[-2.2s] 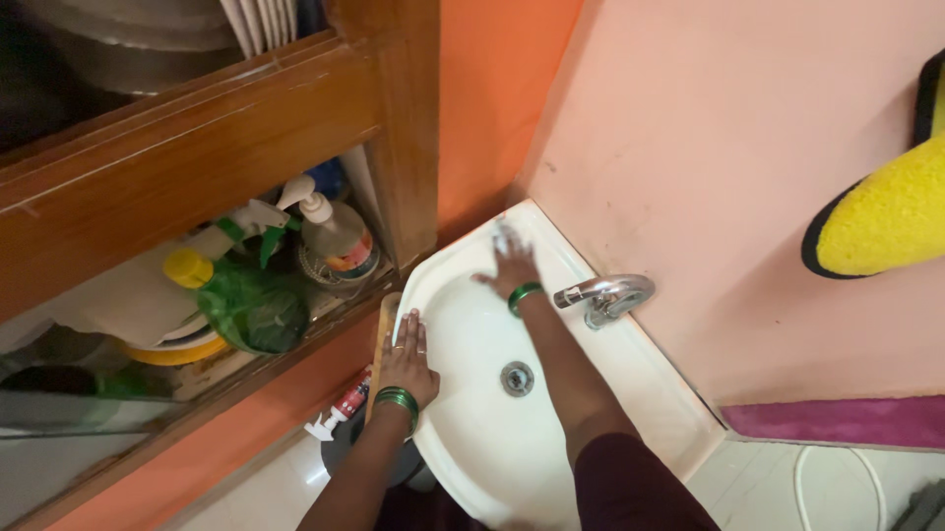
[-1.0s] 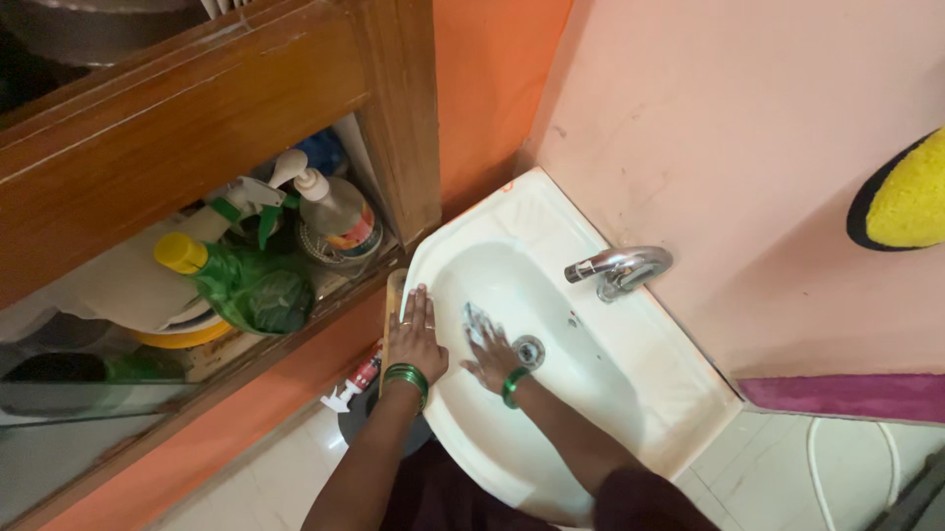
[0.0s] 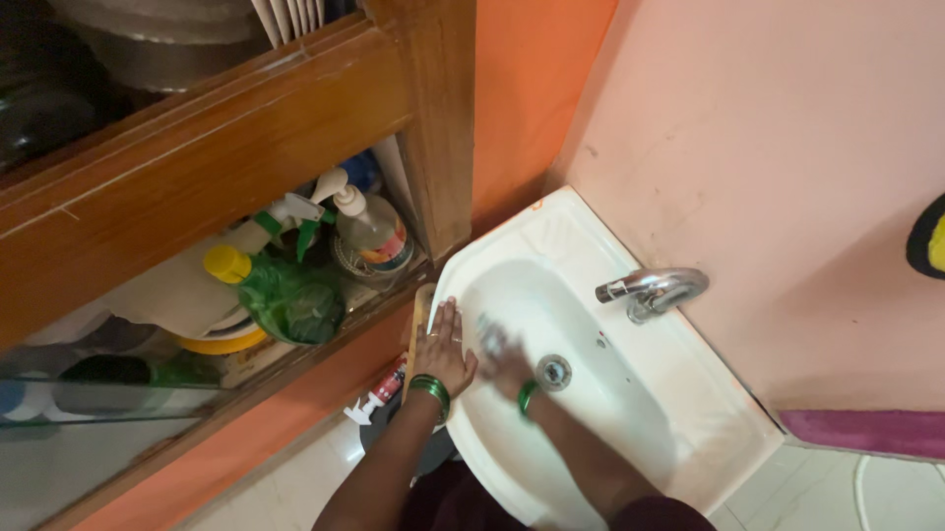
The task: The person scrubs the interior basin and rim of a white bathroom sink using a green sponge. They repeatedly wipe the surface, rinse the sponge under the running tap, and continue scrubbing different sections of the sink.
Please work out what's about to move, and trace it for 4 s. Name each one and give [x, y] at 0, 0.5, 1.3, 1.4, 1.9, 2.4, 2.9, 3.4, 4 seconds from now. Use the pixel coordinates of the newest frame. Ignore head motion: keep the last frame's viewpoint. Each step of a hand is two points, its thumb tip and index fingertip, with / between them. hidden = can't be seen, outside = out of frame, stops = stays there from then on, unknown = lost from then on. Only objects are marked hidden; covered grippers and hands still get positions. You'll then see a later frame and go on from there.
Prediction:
green scrubbing sponge: [493, 339] [512, 283] [520, 396] [555, 401] [517, 427] [517, 430] [636, 422] [656, 350] [658, 326]
chrome tap knob: [638, 294] [638, 294] [638, 294] [638, 294] [638, 294] [638, 294] [638, 294] [638, 294] [639, 250]
left hand: [471, 349]/[456, 310] [469, 346]/[451, 304] [468, 339]/[449, 297] [466, 339]/[448, 298] [454, 345]/[444, 300] [463, 370]/[455, 325] [502, 410]/[499, 378] [564, 374]/[558, 369] [623, 262]/[643, 244]
right hand: [482, 353]/[489, 316] [470, 296]/[497, 274] [508, 438]/[513, 398] [539, 439]/[547, 398] [504, 448]/[505, 419] [509, 461]/[491, 440] [629, 448]/[624, 423] [622, 389]/[646, 345] [622, 368]/[646, 319]

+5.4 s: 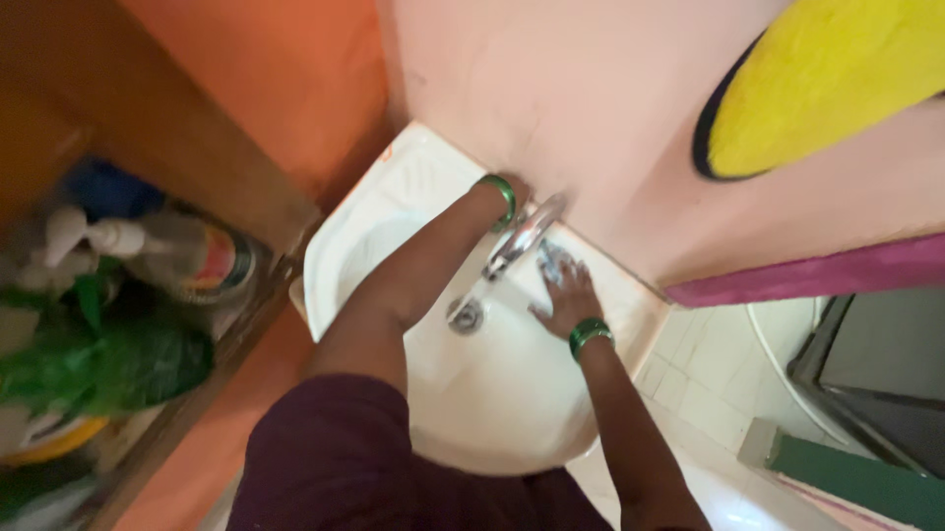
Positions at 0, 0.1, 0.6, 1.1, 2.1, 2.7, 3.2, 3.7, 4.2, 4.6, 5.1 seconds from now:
green scrubbing sponge: [552, 264] [557, 265] [517, 291] [429, 298] [468, 316] [462, 317] [474, 306] [478, 286] [488, 302] [484, 300] [499, 275]
left hand: [534, 204]/[525, 200] [517, 208]/[510, 207] [461, 271]/[465, 270] [409, 287]/[422, 288] [455, 278]/[441, 269] [451, 280]/[440, 272] [457, 261]/[465, 263] [467, 238]/[477, 253] [472, 258]/[484, 267] [467, 245]/[482, 257] [416, 270]/[439, 202]
right hand: [532, 306]/[544, 259] [532, 310]/[545, 264] [516, 306]/[509, 295] [416, 283]/[425, 285] [445, 255]/[454, 240] [423, 253]/[440, 249] [470, 230]/[473, 250] [517, 249]/[519, 246] [501, 318]/[527, 261] [463, 250]/[467, 215] [438, 251]/[455, 205]

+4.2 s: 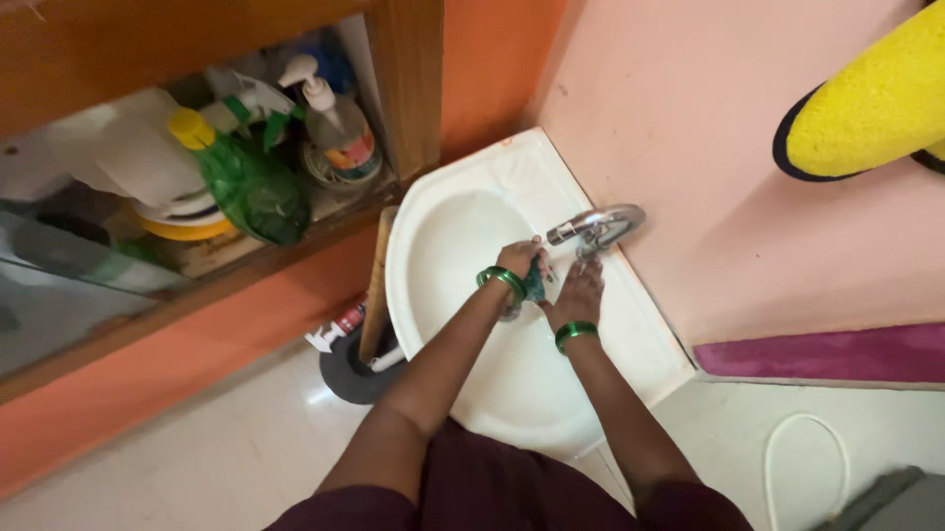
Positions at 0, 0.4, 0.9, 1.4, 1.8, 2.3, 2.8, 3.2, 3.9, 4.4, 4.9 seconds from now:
green scrubbing sponge: [534, 280] [533, 276] [560, 255] [555, 264] [525, 275] [502, 295] [502, 292] [496, 284] [414, 253] [375, 228] [404, 263]
left hand: [541, 237]/[546, 250] [543, 223]/[549, 240] [495, 219]/[541, 174] [542, 211]/[550, 201] [520, 243]/[526, 236] [501, 256]/[502, 265] [501, 246]/[505, 250] [500, 248]/[503, 239] [425, 230]/[420, 220] [380, 192]/[381, 185] [410, 227]/[411, 219]
right hand: [538, 301]/[583, 262] [533, 231]/[553, 201] [512, 223]/[547, 189] [507, 217]/[544, 171] [493, 202]/[521, 152] [488, 222]/[487, 216] [517, 211]/[518, 226] [525, 189]/[520, 197] [427, 191]/[466, 167] [385, 237]/[411, 207] [420, 368]/[448, 329]

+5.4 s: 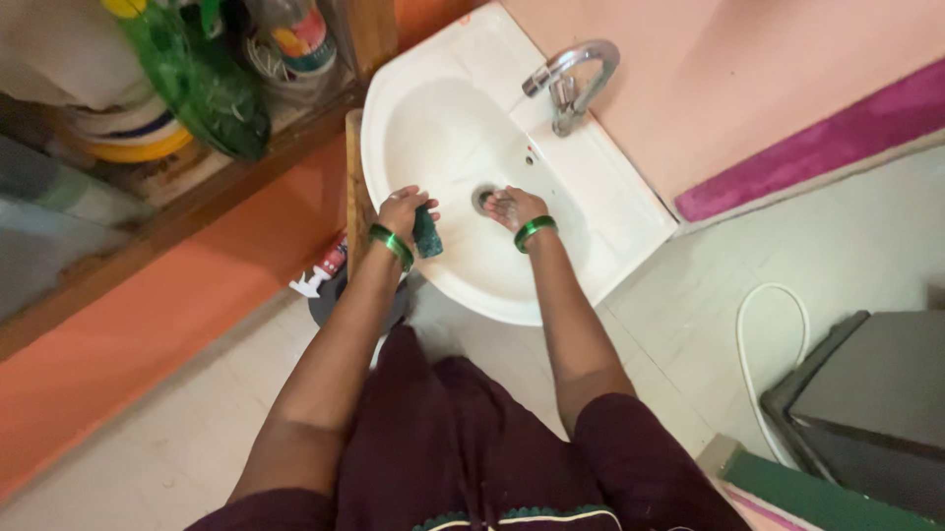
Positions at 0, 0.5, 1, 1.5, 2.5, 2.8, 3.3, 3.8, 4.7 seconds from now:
green scrubbing sponge: [425, 232] [445, 195] [500, 181] [516, 157] [514, 145] [484, 160] [488, 172] [501, 186] [408, 140]
left hand: [423, 193]/[418, 186] [445, 171]/[443, 153] [497, 139]/[510, 134] [526, 131]/[533, 126] [519, 110]/[527, 108] [488, 128]/[496, 126] [492, 140]/[499, 140] [504, 149]/[506, 148] [407, 114]/[415, 113]
right hand: [507, 182]/[498, 192] [499, 118]/[504, 135] [513, 98]/[515, 112] [564, 148]/[564, 155] [562, 224]/[597, 189] [533, 145]/[520, 155] [516, 91]/[524, 112] [527, 102]/[528, 117] [422, 175]/[422, 187]

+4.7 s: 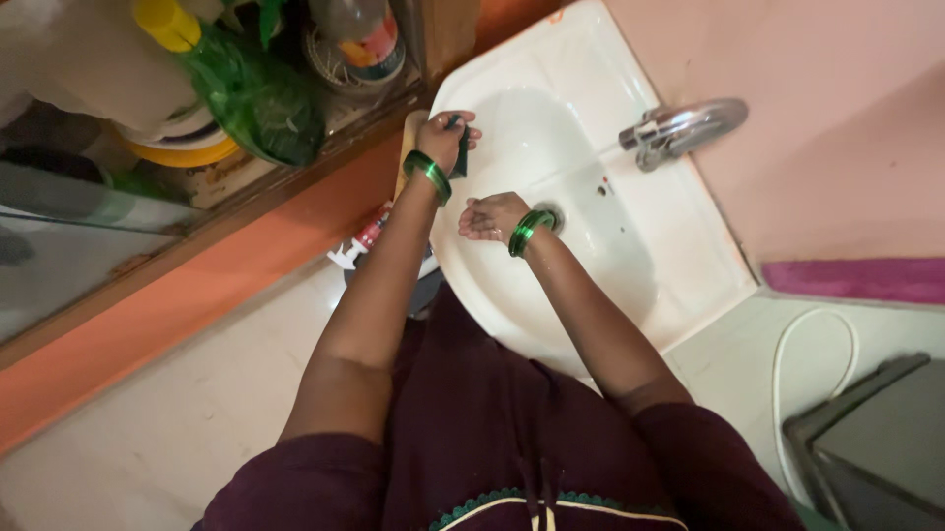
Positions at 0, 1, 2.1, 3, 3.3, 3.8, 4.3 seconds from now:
green scrubbing sponge: [459, 150] [524, 182] [553, 196] [581, 191] [587, 185] [569, 174] [541, 197]
left hand: [462, 122]/[471, 120] [536, 152]/[547, 154] [571, 170]/[583, 164] [600, 154]/[609, 158] [603, 149]/[611, 150] [581, 137]/[588, 137] [558, 169]/[549, 171]
right hand: [468, 202]/[467, 215] [587, 337]/[583, 324] [606, 152]/[596, 169] [605, 337]/[671, 333] [658, 259]/[723, 258] [644, 223]/[657, 216] [584, 126]/[584, 144]

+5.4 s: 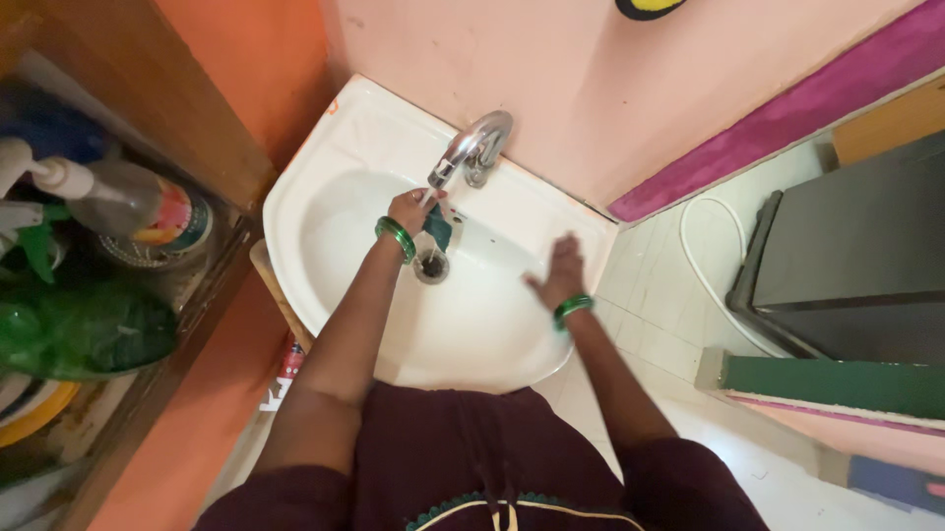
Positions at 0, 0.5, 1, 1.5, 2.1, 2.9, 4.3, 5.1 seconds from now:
green scrubbing sponge: [437, 226] [427, 250] [419, 250] [411, 251] [414, 259] hidden [433, 299] [489, 282]
chrome tap knob: [467, 156] [467, 156] [467, 156] [453, 141] [459, 135] [463, 128] [457, 139] [457, 139]
left hand: [437, 196]/[445, 197] [426, 216]/[431, 214] [468, 235]/[455, 217] [461, 125]/[452, 128] [470, 120]/[475, 119] [482, 124]/[477, 119] [344, 296]/[308, 261] [330, 296]/[307, 269]
right hand: [528, 279]/[562, 242] [456, 291]/[469, 261] [432, 259]/[438, 229] [415, 260]/[412, 253] [417, 276]/[417, 268] [419, 275]/[421, 268] [453, 317]/[446, 309] [496, 294]/[497, 286]

